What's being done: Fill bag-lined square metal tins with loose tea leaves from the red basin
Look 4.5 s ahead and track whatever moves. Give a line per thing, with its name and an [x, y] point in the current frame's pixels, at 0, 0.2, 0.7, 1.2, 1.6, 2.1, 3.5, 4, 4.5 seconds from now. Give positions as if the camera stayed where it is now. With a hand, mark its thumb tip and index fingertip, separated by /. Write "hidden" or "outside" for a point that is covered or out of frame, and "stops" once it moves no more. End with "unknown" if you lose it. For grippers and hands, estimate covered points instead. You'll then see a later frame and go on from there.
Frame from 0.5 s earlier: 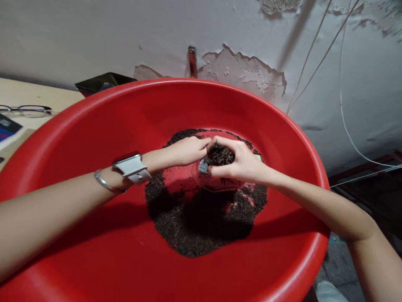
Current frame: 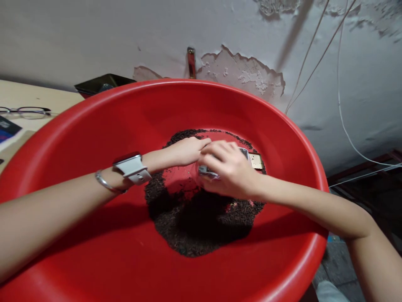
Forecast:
loose dark tea leaves: [192, 226] [192, 226] [192, 226] [192, 210] [193, 191] [219, 156] [188, 229] [196, 238] [215, 155]
right hand: [201, 175]/[199, 170] [202, 241]/[186, 218] [202, 255]/[195, 217] unknown

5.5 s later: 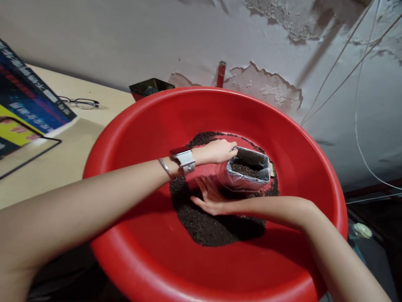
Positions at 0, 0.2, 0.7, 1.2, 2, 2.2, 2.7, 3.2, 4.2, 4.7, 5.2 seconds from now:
loose dark tea leaves: [204, 226] [204, 226] [204, 226] [203, 227] [247, 156] [242, 161] [209, 227] [209, 227] [249, 161] [245, 157] [223, 224]
left hand: [236, 150]/[232, 153] [237, 150]/[232, 153] [237, 150]/[232, 154] [237, 151]/[232, 155] [234, 151]/[235, 152] [232, 152]/[232, 154] [236, 151]/[231, 155] [237, 151]/[230, 156] [239, 134]/[232, 135] unknown
right hand: [190, 201]/[198, 180] [186, 214]/[184, 196] [186, 227]/[184, 212] [192, 240]/[191, 230] [238, 158]/[233, 152] [236, 164]/[232, 155] [221, 239]/[209, 214] [217, 254]/[213, 228] [235, 171]/[232, 171] [235, 163]/[232, 159] [241, 165]/[238, 158]

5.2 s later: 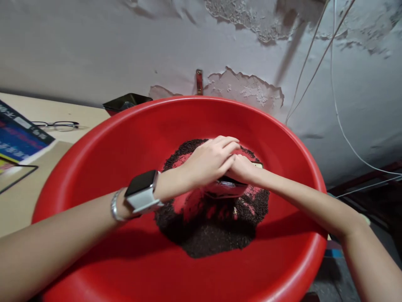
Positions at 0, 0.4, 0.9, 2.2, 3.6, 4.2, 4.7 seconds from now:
loose dark tea leaves: [204, 233] [204, 233] [204, 233] [210, 189] [206, 240] [214, 241] [234, 174]
left hand: [233, 157]/[238, 152] [221, 162]/[228, 154] [219, 163]/[227, 156] [220, 163]/[228, 156] [214, 227]/[211, 218] [225, 251]/[222, 236] [241, 174]/[240, 177]
right hand: [222, 170]/[220, 163] [203, 222]/[201, 212] [214, 236]/[220, 215] [193, 200]/[195, 199] [217, 168]/[216, 163] stops

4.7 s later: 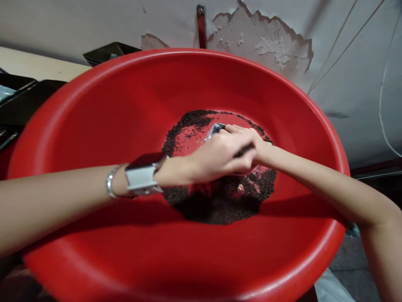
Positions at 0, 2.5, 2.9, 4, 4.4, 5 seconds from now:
loose dark tea leaves: [242, 151] [188, 185] [207, 159] [244, 111] [236, 125] [199, 192]
left hand: [253, 151]/[251, 154] [235, 138]/[235, 129] [234, 138]/[236, 128] [233, 114]/[235, 128] [230, 115]/[232, 126] [241, 132]/[239, 137]

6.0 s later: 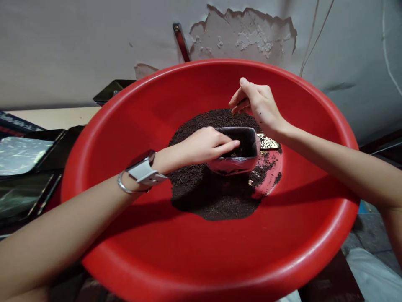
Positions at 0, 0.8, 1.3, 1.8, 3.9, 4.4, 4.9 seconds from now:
left hand: [240, 147]/[232, 155] [233, 153]/[249, 156] [234, 155]/[248, 159] [227, 151]/[235, 150] [201, 85]/[208, 86] [199, 94]/[203, 95] [203, 102]/[206, 100]
right hand: [236, 67]/[233, 106] [237, 62]/[234, 102] [241, 62]/[234, 106] [238, 84]/[236, 115] unknown

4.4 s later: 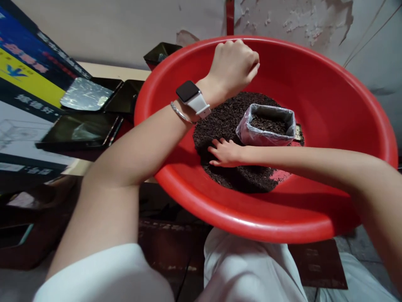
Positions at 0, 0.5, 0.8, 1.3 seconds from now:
left hand: [258, 64]/[254, 68] [256, 74]/[254, 75] [256, 77]/[254, 77] [254, 83]/[257, 80]
right hand: [211, 163]/[209, 152] [239, 168]/[222, 166] [235, 176]/[223, 175] [217, 182]/[221, 178]

